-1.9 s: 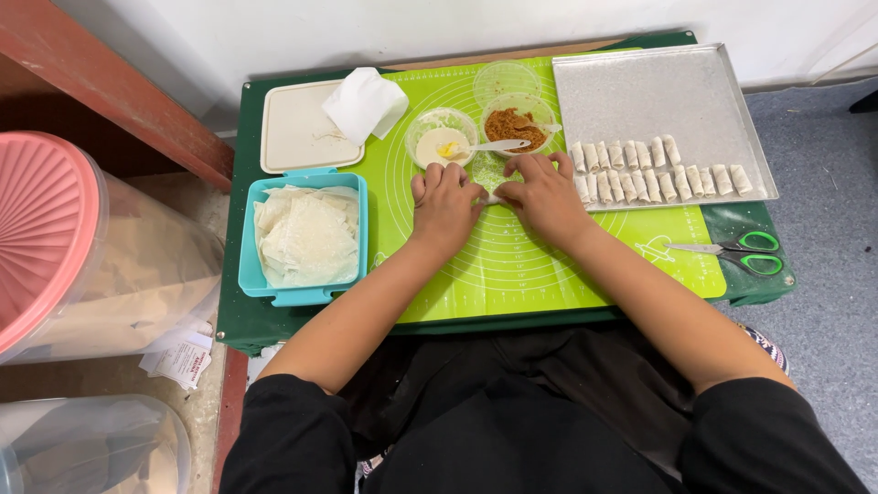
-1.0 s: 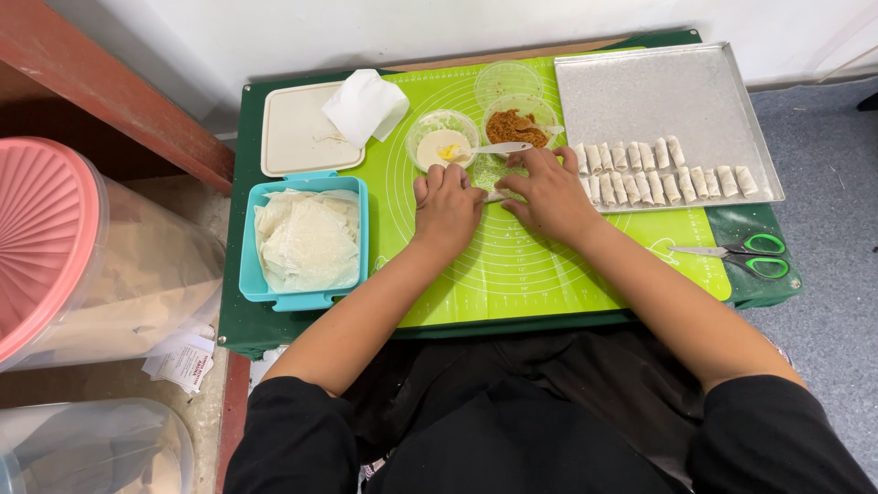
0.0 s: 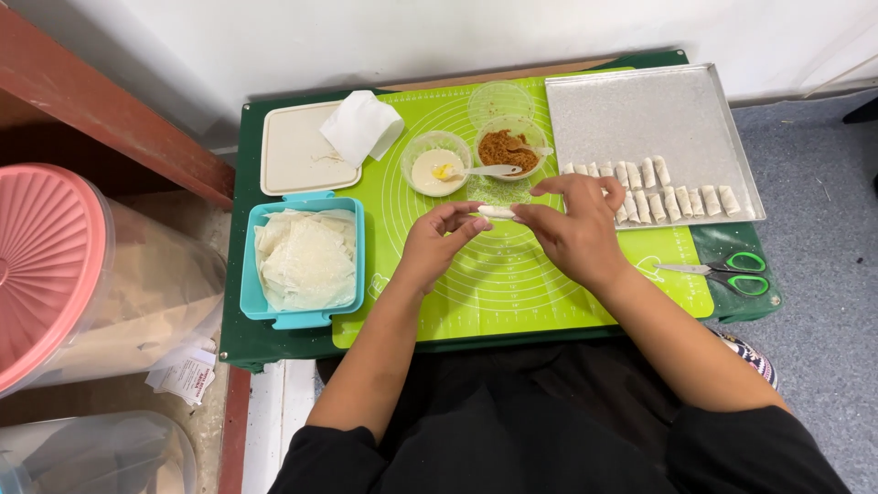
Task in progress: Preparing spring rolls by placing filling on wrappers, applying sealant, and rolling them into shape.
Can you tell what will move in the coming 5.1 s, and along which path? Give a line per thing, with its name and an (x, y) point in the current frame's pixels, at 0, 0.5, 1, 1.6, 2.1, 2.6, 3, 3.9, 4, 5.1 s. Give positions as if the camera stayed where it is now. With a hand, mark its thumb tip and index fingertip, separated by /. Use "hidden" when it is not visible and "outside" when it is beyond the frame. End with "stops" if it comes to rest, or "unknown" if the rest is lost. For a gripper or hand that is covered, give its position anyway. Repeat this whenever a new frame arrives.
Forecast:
small white spring roll: (497, 211) (501, 186) (517, 171) (659, 133) (684, 164) (682, 167) stops
left hand: (488, 221)/(484, 204) (488, 197)/(486, 178) (505, 192)/(512, 182) (522, 222)/(521, 205) (526, 227)/(526, 213) stops
right hand: (518, 214)/(519, 213) (517, 191)/(520, 175) (530, 176)/(533, 167) (669, 128)/(677, 114) (685, 154)/(689, 143) (682, 158)/(685, 152) (682, 158)/(686, 151) (686, 156)/(690, 151) (685, 156)/(690, 152) (396, 238)/(400, 228)

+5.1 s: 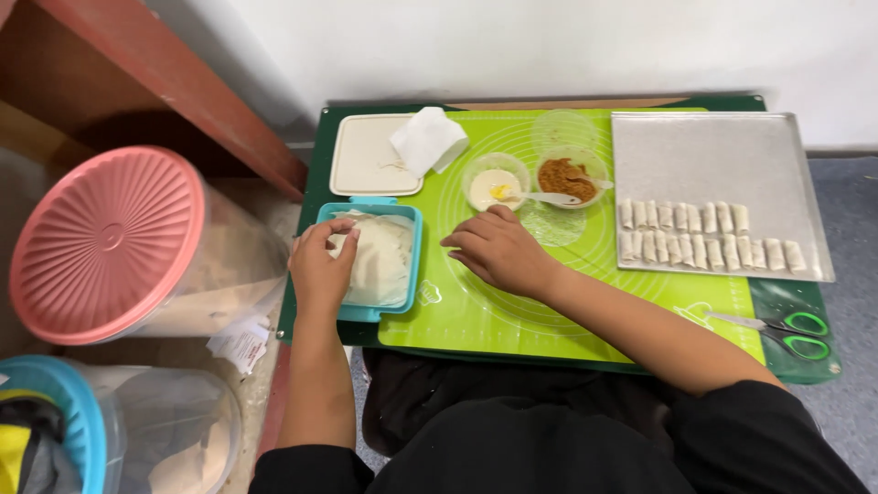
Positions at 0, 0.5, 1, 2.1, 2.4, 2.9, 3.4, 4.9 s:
triangular pastry wrapper: hidden (365, 261) (363, 261) (359, 259) (358, 256) (466, 224) (534, 244) (531, 258)
pastry brush with yellow bristles: (535, 196) (535, 196) (535, 196) (535, 196) (535, 196) (535, 196) (535, 196) (526, 133)
left hand: (355, 234)/(351, 228) (355, 261)/(343, 241) (356, 263)/(346, 244) (347, 246)/(344, 248) (348, 245)/(346, 248) (399, 219)/(397, 194) (514, 251)/(513, 239) (514, 149)/(514, 133)
right hand: (447, 253)/(451, 244) (385, 261)/(385, 246) (379, 252)/(381, 248) (371, 278)/(381, 263) (368, 275)/(374, 267) (475, 213)/(474, 204) (555, 245)/(555, 229) (596, 182)/(595, 173)

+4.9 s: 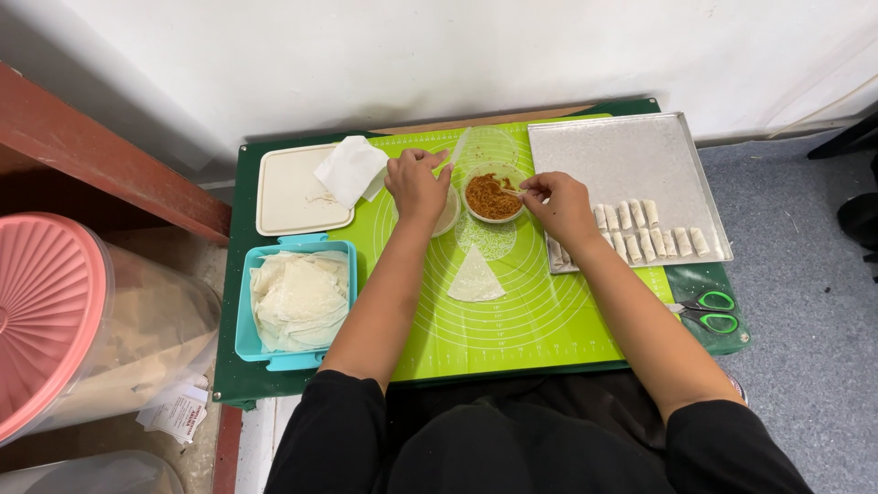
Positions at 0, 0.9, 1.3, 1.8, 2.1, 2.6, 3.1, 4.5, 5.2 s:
small clear plastic spoon: (514, 191) (504, 186) (505, 172) (498, 175) (489, 184) (519, 174) (514, 186) (515, 194) (511, 227)
left hand: (446, 170)/(444, 155) (462, 192)/(453, 189) (461, 191)/(454, 189) (461, 188)/(454, 189) (460, 187)/(454, 189) (479, 210)/(456, 187) (479, 212)/(458, 186) (472, 235)/(456, 208) (451, 290)/(441, 278)
right hand: (526, 197)/(525, 188) (525, 194)/(515, 190) (518, 168)/(513, 168) (517, 167)/(508, 169) (511, 180)/(500, 183) (536, 166)/(532, 163) (525, 185)/(525, 181) (528, 196)/(530, 190) (536, 224)/(538, 218)

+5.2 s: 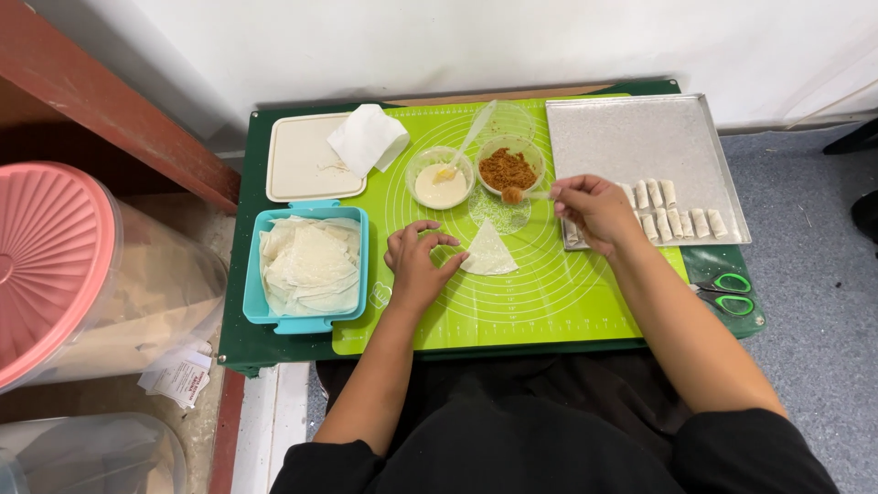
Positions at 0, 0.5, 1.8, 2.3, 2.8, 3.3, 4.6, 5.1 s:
small clear plastic spoon: (530, 195) (509, 245) (505, 259) (506, 260) (502, 259) (499, 259) (522, 190) (524, 163)
left hand: (464, 258)/(455, 247) (459, 258)/(450, 259) (461, 264)/(452, 269) stops
right hand: (555, 192)/(556, 188) (526, 245)/(531, 240) (531, 260)/(522, 256) (532, 263)/(521, 260) (526, 260)/(514, 258) (521, 263)/(510, 262) (542, 201)/(541, 195) (541, 162)/(541, 160)

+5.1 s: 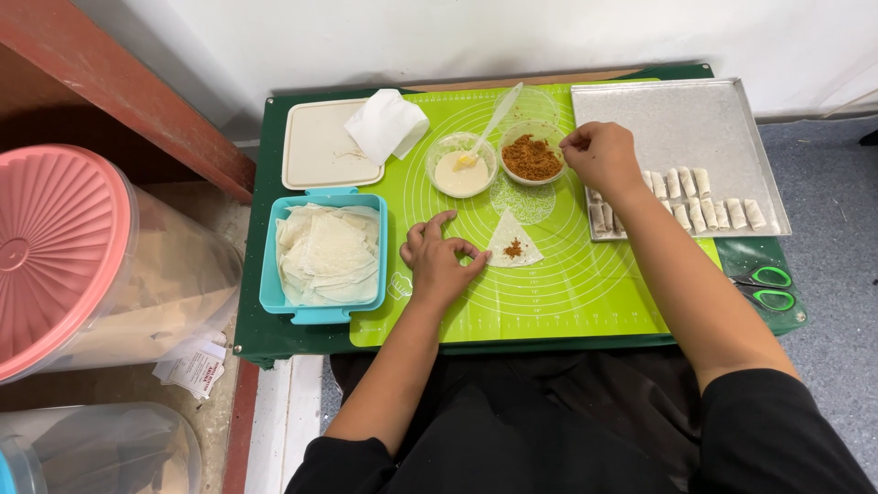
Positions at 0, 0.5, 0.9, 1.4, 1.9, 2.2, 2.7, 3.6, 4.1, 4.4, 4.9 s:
small clear plastic spoon: (551, 148) (558, 148) (565, 156) (534, 240) (530, 246) (531, 248) (541, 241) (540, 253) (534, 257) (544, 231) (551, 156)
right hand: (570, 147)/(569, 145) (581, 154)/(580, 146) (587, 163)/(588, 155) (556, 247)/(554, 239) (554, 250)/(550, 244) (555, 248)/(548, 247) (563, 249)/(558, 242) (556, 272)/(554, 268) (550, 274)/(549, 270) (563, 248)/(561, 239) (570, 158)/(575, 148)

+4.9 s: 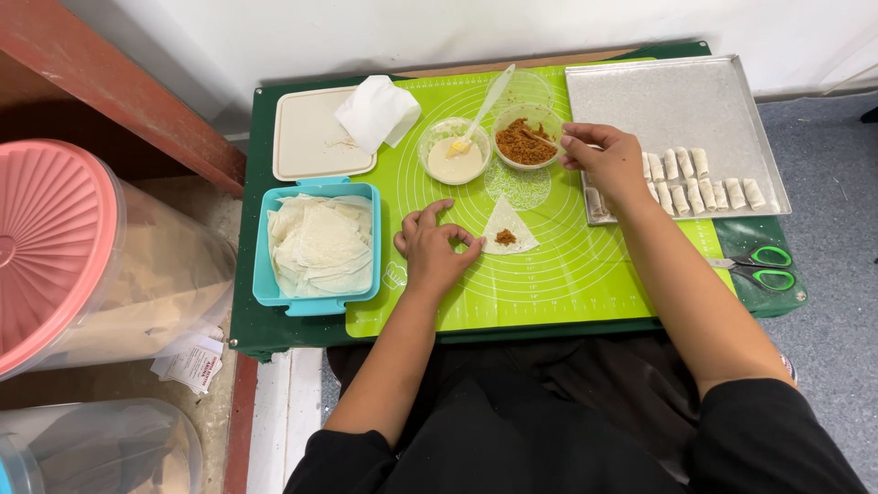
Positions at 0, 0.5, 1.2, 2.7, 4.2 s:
pastry brush with yellow bristles: (483, 110) (483, 110) (483, 110) (520, 152) (535, 136)
left hand: (478, 242)/(470, 248) (478, 239)/(469, 245) (472, 250)/(464, 253) (431, 174)/(417, 154) (427, 170)/(406, 155)
right hand: (563, 141)/(567, 130) (535, 221)/(542, 221) (535, 238)/(542, 230) (526, 138)/(527, 148) (563, 109)/(552, 124)

